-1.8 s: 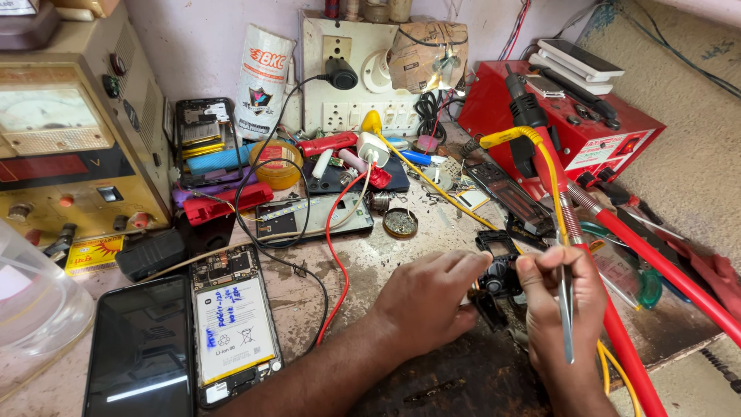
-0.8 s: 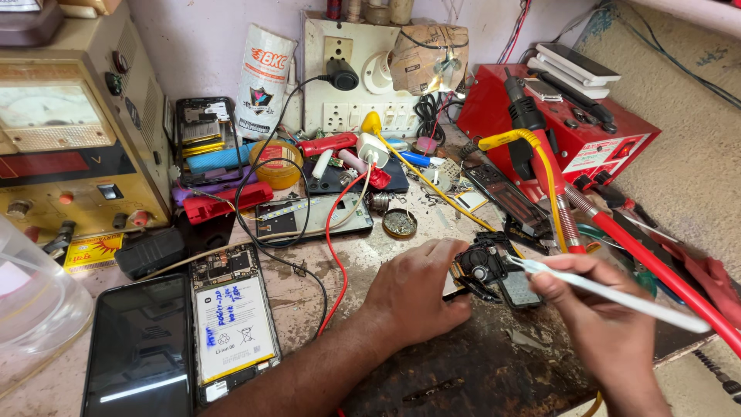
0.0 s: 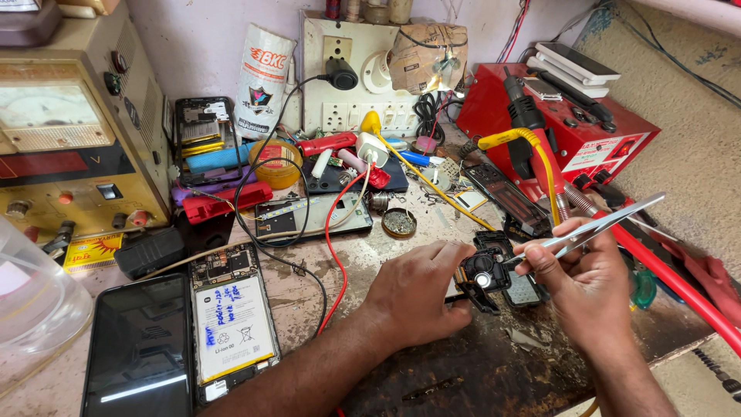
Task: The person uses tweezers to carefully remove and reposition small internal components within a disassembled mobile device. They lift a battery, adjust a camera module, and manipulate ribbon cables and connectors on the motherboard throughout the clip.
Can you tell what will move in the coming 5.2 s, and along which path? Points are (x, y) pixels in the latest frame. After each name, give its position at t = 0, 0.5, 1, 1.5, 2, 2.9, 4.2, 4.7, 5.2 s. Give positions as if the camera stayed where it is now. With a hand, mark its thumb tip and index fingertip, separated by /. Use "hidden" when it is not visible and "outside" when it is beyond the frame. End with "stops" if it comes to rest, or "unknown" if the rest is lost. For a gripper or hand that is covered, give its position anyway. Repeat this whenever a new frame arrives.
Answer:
metal tweezers: (588, 229) (591, 230) (583, 235) (566, 245) (581, 279) (643, 268) (570, 299) (576, 294) (598, 291)
small black phone housing: (469, 278) (469, 278) (469, 277) (468, 281) (469, 280) (472, 275) (467, 280) (461, 297) (461, 297)
left hand: (464, 306)/(465, 252) (466, 306)/(465, 253) (466, 304)/(465, 250) (462, 310)/(458, 262) (476, 310)/(461, 256) (477, 315)/(476, 237) (479, 310)/(476, 248) (456, 242)/(496, 249) (459, 242)/(487, 241)
right hand: (534, 249)/(556, 232) (541, 246)/(562, 230) (526, 251)/(553, 232) (513, 257)/(534, 243) (519, 276)/(548, 262) (588, 261)/(598, 255) (515, 275)/(525, 255) (519, 276)/(526, 260) (547, 274)/(558, 256)

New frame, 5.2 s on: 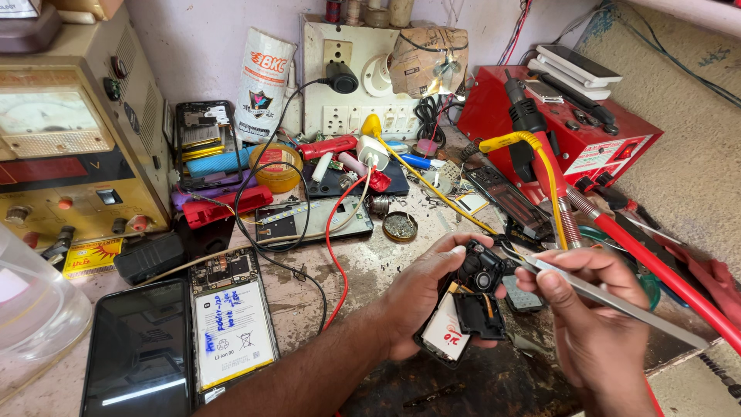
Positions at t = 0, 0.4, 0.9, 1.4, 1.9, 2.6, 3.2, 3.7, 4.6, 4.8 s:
metal tweezers: (602, 295) (621, 299) (618, 303) (606, 288) (563, 293) (542, 294) (512, 333) (536, 329) (636, 321) (569, 291)
left hand: (461, 246)/(489, 245) (464, 244)/(489, 246) (460, 236)/(482, 235) (458, 242)/(482, 244) (459, 246)/(477, 245) (459, 251)/(475, 247) (448, 246)/(467, 243) (455, 252)/(470, 254) (454, 253)/(473, 251) (457, 254)/(479, 254)
right hand: (550, 278)/(561, 259) (555, 270)/(554, 252) (552, 276)/(561, 251) (527, 282)/(548, 255) (502, 280)/(511, 262) (496, 283)/(501, 262) (491, 305)/(481, 279) (508, 307)/(492, 281) (548, 270)/(531, 258) (533, 270)/(509, 251)

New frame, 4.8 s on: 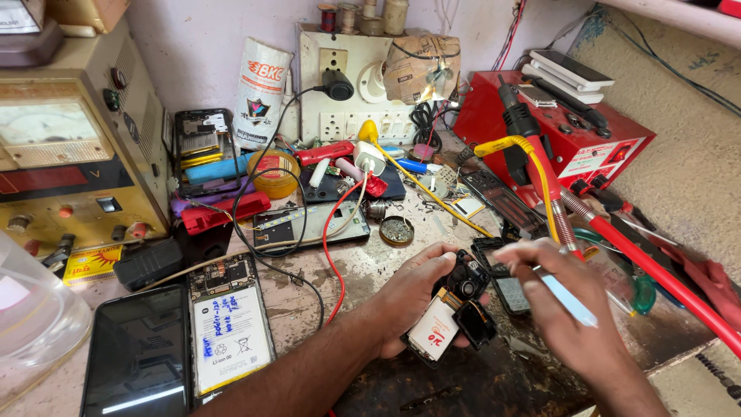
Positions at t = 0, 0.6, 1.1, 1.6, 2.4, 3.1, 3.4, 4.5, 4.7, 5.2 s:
metal tweezers: (562, 293) (530, 298) (479, 283) (475, 293) (462, 265) (480, 274) (483, 272) (522, 238) (503, 234) (611, 208)
small black phone housing: (447, 305) (438, 292) (437, 286) (432, 275) (446, 245) (448, 250) (450, 248) (461, 245) (460, 251) (460, 274)
phone motherboard with attached screen and speaker: (452, 301) (444, 289) (443, 283) (438, 276) (459, 263) (466, 260) (467, 257) (459, 264) (458, 265) (465, 278)
copper-coloured screwdriver: hidden hidden hidden hidden hidden hidden hidden (466, 285) (451, 302) (451, 302)
left hand: (451, 258)/(473, 258) (444, 246)/(459, 251) (446, 241)/(459, 251) (437, 233)/(450, 242) (448, 245)/(447, 211) (455, 246)/(455, 213) (453, 241)/(454, 208) (460, 268)/(461, 222) (453, 248)/(464, 243) (422, 216)/(443, 261)
right hand: (525, 273)/(502, 254) (489, 275)/(491, 258) (465, 283)/(468, 261) (462, 284)/(461, 262) (437, 289)/(454, 254) (453, 274)/(464, 250) (457, 270)/(468, 250) (476, 257)/(471, 252) (473, 248)/(469, 251) (591, 248)/(577, 245)

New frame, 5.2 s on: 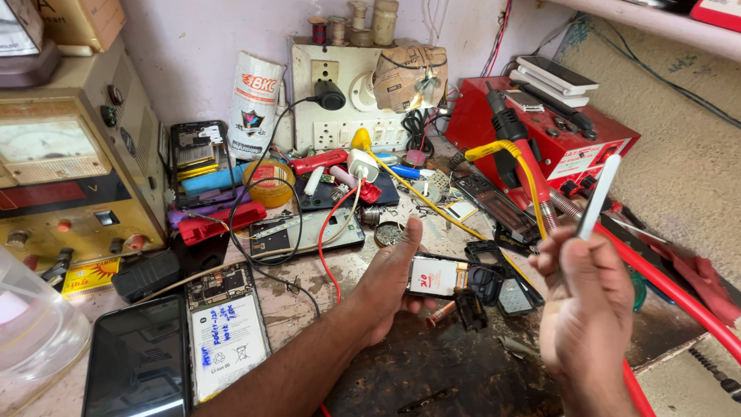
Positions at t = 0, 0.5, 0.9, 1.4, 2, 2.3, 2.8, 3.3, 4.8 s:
metal tweezers: (594, 208) (492, 222) (598, 253) (595, 292) (582, 291) (540, 300) (599, 255) (591, 264) (542, 307)
small black phone housing: (452, 278) (456, 261) (456, 244) (469, 250) (473, 251) (475, 249) (471, 249) (460, 246) (439, 280)
phone motherboard with attached screen and speaker: (457, 281) (458, 269) (458, 256) (471, 261) (477, 262) (477, 260) (475, 260) (463, 258) (442, 266)
left hand: (413, 222)/(436, 265) (435, 239)/(446, 257) (438, 246)/(448, 238) (437, 242)/(449, 236) (447, 247)/(456, 239) (455, 253)/(460, 240) (451, 250)/(460, 240) (434, 233)/(445, 235) (407, 219)/(453, 238)
right hand: (577, 249)/(564, 246) (487, 250)/(487, 237) (561, 242)/(571, 233) (533, 260)/(558, 252) (521, 262)/(545, 251) (497, 259)/(520, 259) (539, 239)/(556, 233) (536, 247)/(549, 235) (485, 276)/(509, 270)

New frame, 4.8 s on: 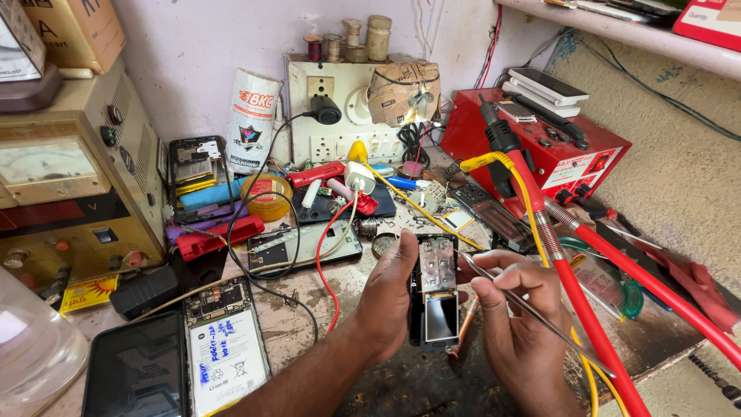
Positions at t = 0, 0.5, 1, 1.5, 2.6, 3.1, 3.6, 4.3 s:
metal tweezers: (535, 315) (522, 310) (552, 269) (537, 265) (500, 240) (564, 252) (545, 248) (503, 253)
small black phone housing: (434, 290) (431, 294) (427, 298) (421, 300) (416, 267) (431, 217) (460, 233) hidden
phone motherboard with attached screen and speaker: (437, 276) (433, 281) (430, 283) (423, 285) (477, 252) (521, 245) (505, 246) (469, 262)
left hand: (401, 230)/(447, 248) (409, 234)/(448, 266) (401, 231)/(448, 268) (390, 232)/(431, 262) (410, 225)/(419, 230) (433, 219)/(416, 216) (452, 254)/(441, 229) (458, 245)/(455, 243)
right hand: (479, 285)/(502, 279) (470, 288)/(484, 281) (509, 265)/(517, 257) (493, 264)/(500, 257) (486, 271)/(478, 260) (531, 269)/(521, 254) (518, 269)/(505, 253) (499, 272)/(474, 264)

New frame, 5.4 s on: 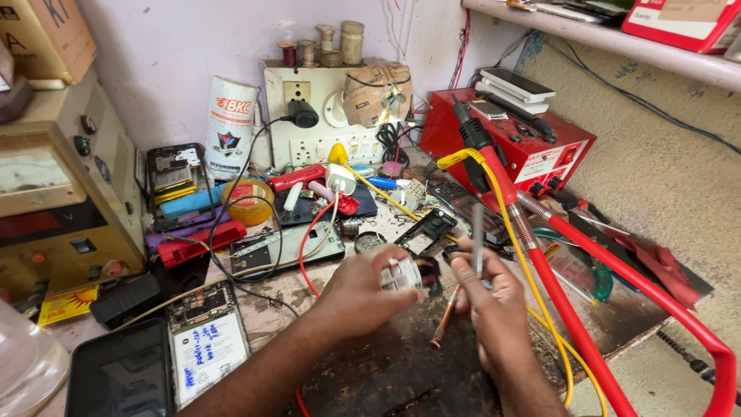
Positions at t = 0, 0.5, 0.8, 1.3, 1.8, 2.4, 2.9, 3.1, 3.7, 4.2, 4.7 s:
metal tweezers: (478, 243) (452, 314) (468, 268) (467, 269) hidden hidden hidden hidden hidden hidden hidden
phone motherboard with attached screen and speaker: (402, 276) (372, 241) (378, 244) (390, 246) (404, 255) (413, 257) (412, 258) (403, 256) (403, 255) (412, 252) (430, 273)
left hand: (417, 299)/(404, 267) (395, 243)/(379, 233) (400, 256)/(377, 230) (411, 263)/(387, 224) (416, 278)/(404, 236) (421, 275)/(421, 243) (412, 262)/(414, 231) (399, 241)/(402, 235) (400, 240)/(406, 233) (413, 253)/(417, 246) (428, 283)/(433, 269)
right hand: (457, 263)/(457, 246) (437, 327)/(442, 304) (476, 287)/(479, 258) (466, 269)/(471, 253) (423, 257)/(423, 242) (431, 266)/(430, 256) (433, 277)/(418, 250) (424, 294)/(404, 252) (423, 286)/(410, 249) (449, 269)/(450, 253) (471, 264)/(472, 244)

